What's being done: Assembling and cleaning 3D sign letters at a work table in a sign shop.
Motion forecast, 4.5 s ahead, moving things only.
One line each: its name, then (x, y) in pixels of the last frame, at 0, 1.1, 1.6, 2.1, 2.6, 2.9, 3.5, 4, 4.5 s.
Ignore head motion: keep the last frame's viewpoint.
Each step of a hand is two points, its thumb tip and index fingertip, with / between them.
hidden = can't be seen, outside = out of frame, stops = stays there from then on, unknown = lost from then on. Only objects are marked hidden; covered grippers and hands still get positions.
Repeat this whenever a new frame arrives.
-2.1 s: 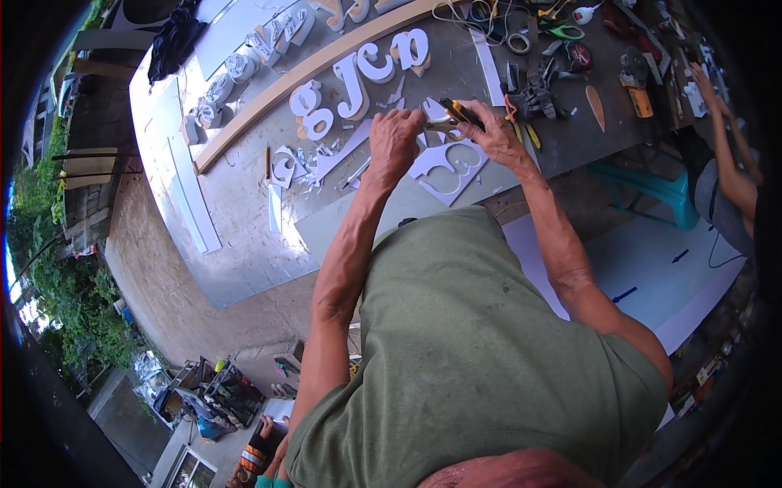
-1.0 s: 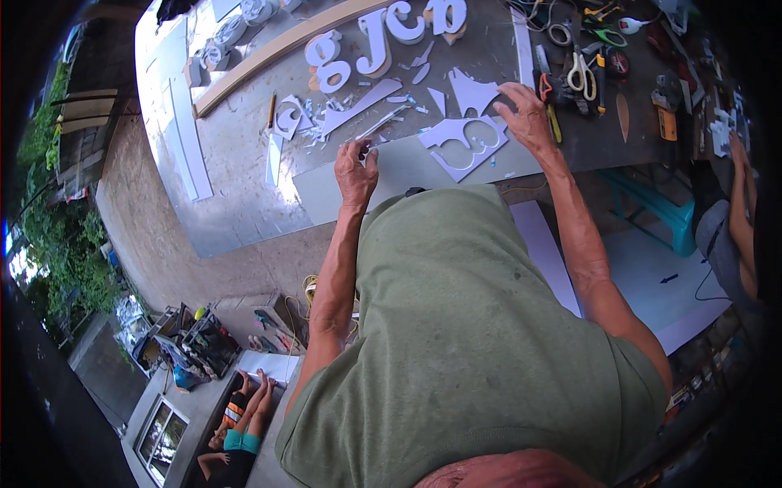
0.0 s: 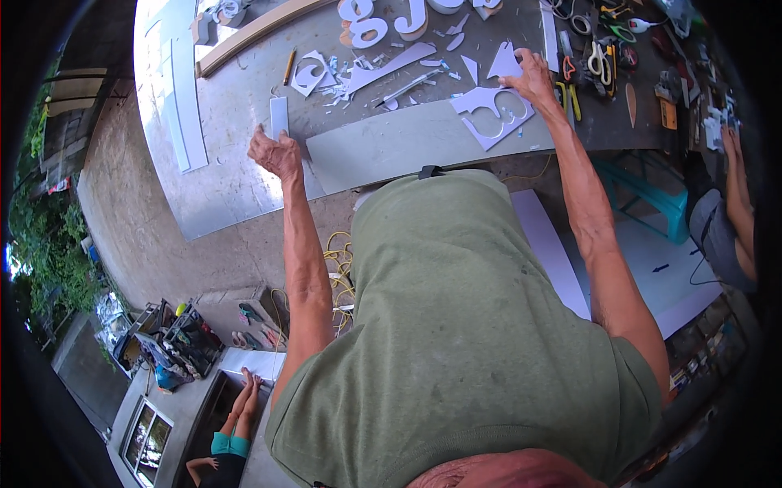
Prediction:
white foam offcuts with letter cutouts: (492, 107) (495, 114) (486, 107) (482, 100) (487, 109) (498, 114) (577, 170) (563, 187) (593, 145)
slim white pen: (409, 87) (399, 90) (303, 88) (286, 51) (285, 57) (441, 53) (574, 27) (572, 28) (568, 25)
short orange pencil: (290, 67) (290, 67) (290, 67) (285, 74) (281, 80) (415, 78) (549, 30) hidden hidden
left hand: (278, 130)/(264, 126) (380, 92)/(377, 78) (313, 91)/(310, 90) (297, 70)/(290, 72) (288, 81)/(286, 81) (419, 76)/(424, 75) (555, 47)/(544, 44) (538, 19)/(523, 12) (537, 14)/(527, 4)
right hand: (505, 77)/(517, 53) (509, 116)/(513, 104) (507, 101)/(508, 95) (502, 94)/(502, 94) (506, 106)/(503, 107) (514, 113)/(509, 113) (582, 180)/(577, 174) (561, 193)/(558, 190) (579, 143)/(574, 139)

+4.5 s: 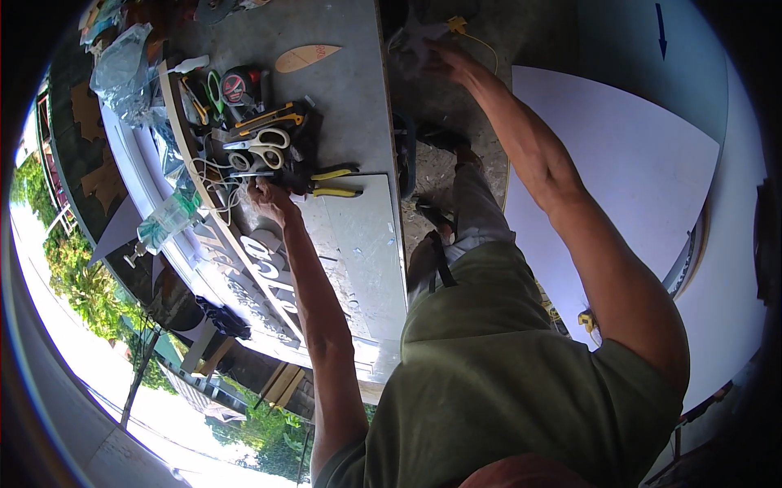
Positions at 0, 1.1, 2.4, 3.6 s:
long grey sheet panel: (364, 256) (376, 295) (376, 331) (361, 382)
left hand: (259, 177)/(255, 173) (385, 328)/(375, 329) (389, 360)/(390, 351) (376, 372)/(371, 361)
right hand: (427, 48)/(423, 49) (395, 194)/(385, 177) (356, 179)/(360, 165) (353, 351)/(350, 341)

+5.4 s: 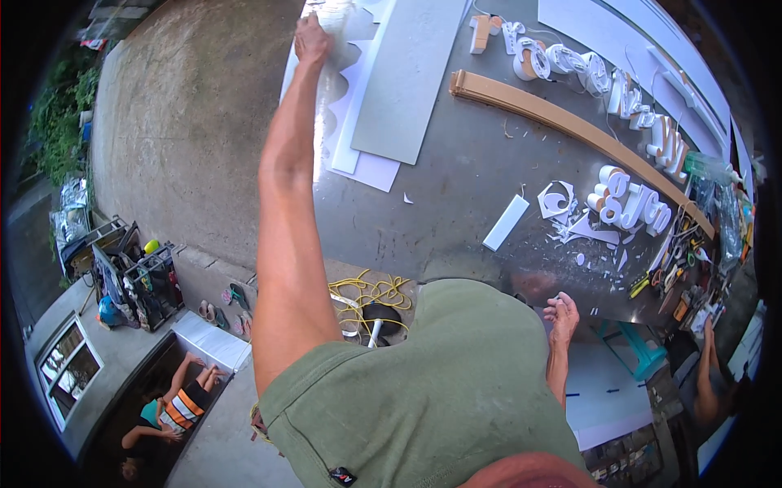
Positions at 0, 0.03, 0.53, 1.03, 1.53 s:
small white rectangular block: (506, 222) (506, 222) (506, 222) (505, 231) (566, 250)
left hand: (324, 35)/(317, 15) (326, 28)/(319, 7) (317, 17)/(312, 14) (420, 122)/(426, 119) (553, 203)/(554, 171)
right hand: (560, 301)/(561, 293) (560, 303)/(560, 295) (551, 274)/(553, 263) (515, 238)/(511, 218) (568, 261)/(572, 252)

